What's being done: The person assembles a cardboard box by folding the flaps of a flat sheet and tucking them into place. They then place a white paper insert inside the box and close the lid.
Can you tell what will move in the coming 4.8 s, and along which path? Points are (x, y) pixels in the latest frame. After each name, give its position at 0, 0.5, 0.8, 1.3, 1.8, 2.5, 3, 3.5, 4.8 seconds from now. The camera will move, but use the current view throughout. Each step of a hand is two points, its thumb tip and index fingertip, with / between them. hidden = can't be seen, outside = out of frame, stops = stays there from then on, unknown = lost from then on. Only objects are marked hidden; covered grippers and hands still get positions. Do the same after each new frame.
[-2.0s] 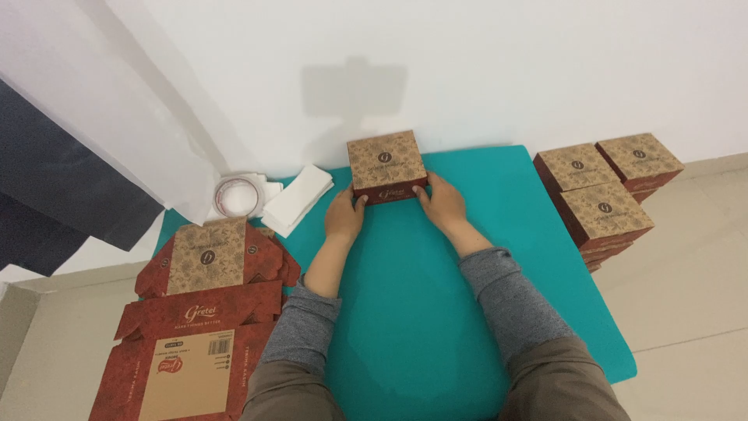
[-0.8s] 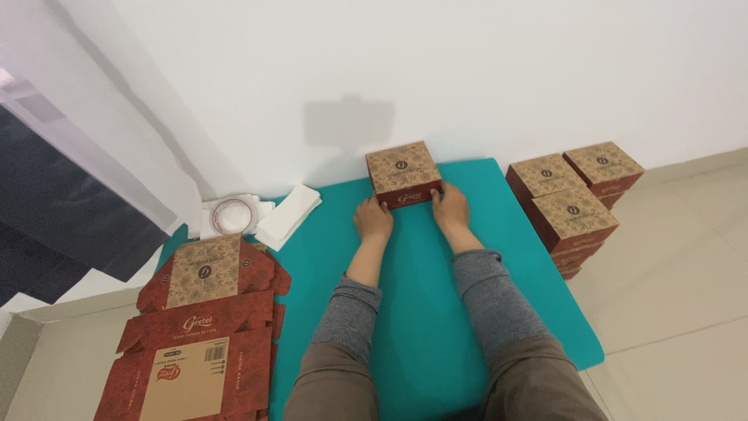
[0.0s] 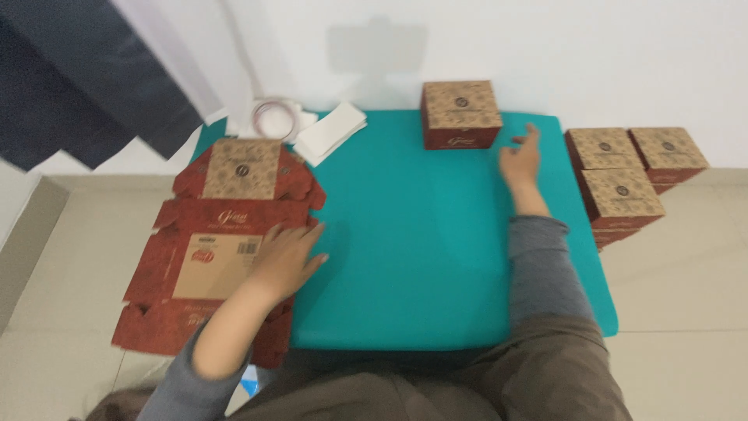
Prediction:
flat die-cut cardboard box sheet: (228, 237) (228, 237) (228, 237) (225, 241) (189, 205) (313, 152) (361, 106) (378, 229) (384, 230)
left hand: (325, 257)/(323, 229) (277, 343)/(249, 302) (277, 361)/(258, 316) (266, 336)/(269, 325) (101, 258)/(101, 248) (271, 155)/(261, 135) (290, 113)/(271, 91) (325, 322)/(297, 298) (333, 322)/(323, 296)
right hand: (507, 148)/(530, 125) (457, 285)/(451, 257) (455, 310)/(446, 289) (440, 319)/(430, 302) (434, 323)/(425, 308) (444, 312)/(462, 256) (461, 178)/(466, 137) (445, 313)/(444, 286) (462, 185)/(487, 149)

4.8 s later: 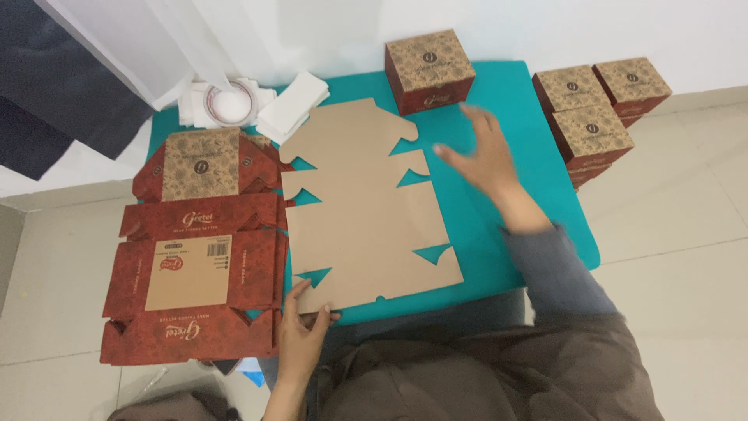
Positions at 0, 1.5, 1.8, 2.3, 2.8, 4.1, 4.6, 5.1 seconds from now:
flat die-cut cardboard box sheet: (365, 205) (380, 184) stops
left hand: (326, 306)/(311, 282) (347, 282)/(339, 257) (330, 285)/(304, 262) (348, 286)/(337, 260) (422, 306)/(418, 264) (395, 301)/(394, 280) (329, 298)/(317, 275) (392, 313)/(393, 277)
right hand: (438, 147)/(460, 105) (471, 257)/(468, 225) (456, 260)/(461, 237) (470, 249)/(476, 224) (435, 298)/(427, 264) (423, 278)/(428, 245) (457, 265)/(449, 246) (407, 304)/(397, 270)

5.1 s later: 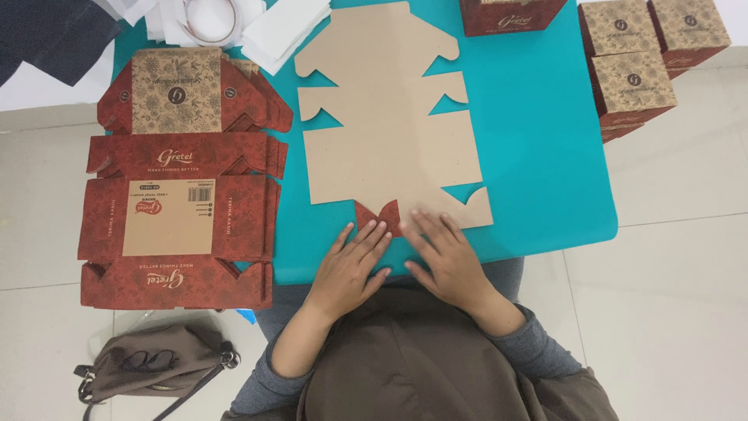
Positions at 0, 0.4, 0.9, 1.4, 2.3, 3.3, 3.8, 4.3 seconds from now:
flat die-cut cardboard box sheet: (387, 126) (389, 128) (389, 126) (387, 126) (387, 152) (378, 144) stops
left hand: (390, 271)/(394, 234) (394, 244)/(382, 201) (349, 235)/(317, 201) (372, 274)/(365, 227) (358, 275)/(352, 243) (381, 238)/(384, 207) (356, 247)/(345, 213) (370, 223)/(358, 181)
right hand: (406, 262)/(399, 226) (401, 272)/(394, 233) (440, 244)/(440, 210) (444, 256)/(446, 211) (459, 262)/(456, 225) (393, 242)/(389, 207) (428, 236)/(443, 194) (426, 202)/(441, 159)

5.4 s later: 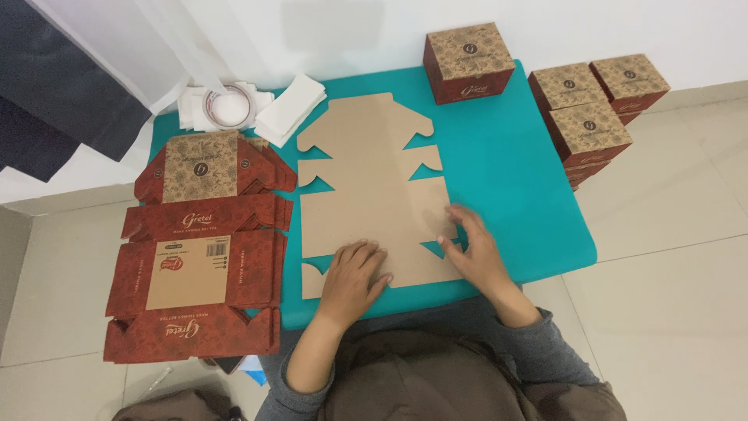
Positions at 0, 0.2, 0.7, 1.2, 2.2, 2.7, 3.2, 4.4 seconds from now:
left hand: (389, 277)/(385, 254) (390, 277)/(384, 254) (388, 278)/(384, 254) (388, 277)/(384, 254) (389, 277)/(381, 243) (389, 279)/(395, 240) (391, 278)/(390, 237) (340, 267)/(321, 238)
right hand: (441, 239)/(448, 209) (448, 240)/(457, 211) (451, 230)/(458, 207) (451, 225)/(456, 200) (418, 239)/(407, 210) (400, 223)/(396, 189) (399, 302)/(392, 258) (410, 282)/(413, 242)

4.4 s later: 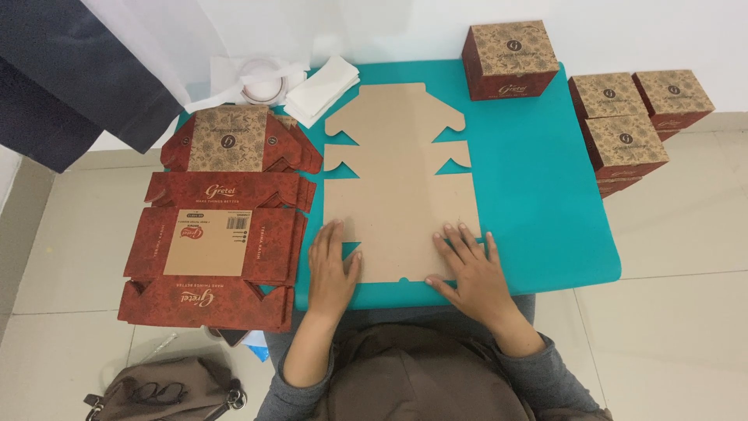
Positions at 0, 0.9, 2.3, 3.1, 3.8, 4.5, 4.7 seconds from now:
flat die-cut cardboard box sheet: (397, 185) (403, 188) (403, 190) (402, 189) (410, 188) (409, 213) (402, 215)
left hand: (358, 254)/(342, 223) (359, 264)/(339, 226) (381, 261)/(390, 239) (388, 235)/(379, 205) (382, 290)/(383, 266) (342, 240)/(334, 218) (345, 243)/(334, 216)
right hand: (426, 278)/(434, 237) (443, 279)/(446, 238) (428, 278)/(434, 242) (388, 304)/(387, 252) (460, 273)/(471, 245) (501, 208)/(493, 189) (502, 199)/(490, 192)

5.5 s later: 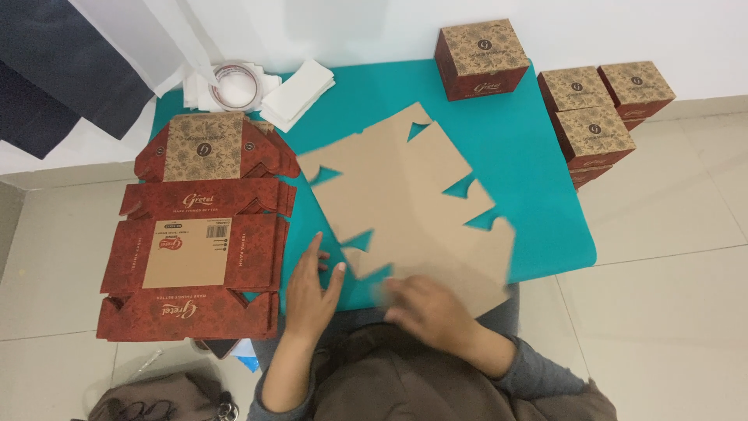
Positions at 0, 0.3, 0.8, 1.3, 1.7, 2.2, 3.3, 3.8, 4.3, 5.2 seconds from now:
flat die-cut cardboard box sheet: (403, 210) (400, 217) (410, 211) (384, 192) stops
left hand: (340, 265)/(320, 234) (369, 294)/(349, 259) (372, 266)/(369, 239) (351, 237)/(341, 211) (402, 267)/(397, 236) (411, 253)/(401, 215) (360, 239)/(325, 200) (376, 248)/(367, 204) (369, 224)/(350, 193) (392, 281)/(390, 244)
right hand: (390, 316)/(387, 284) (472, 255)/(489, 224) (483, 246)/(495, 217) (459, 231)/(469, 188) (428, 234)/(426, 185) (414, 226)/(409, 188) (427, 244)/(438, 212) (404, 258)/(417, 223) (405, 261)/(412, 222) (446, 252)/(463, 217)

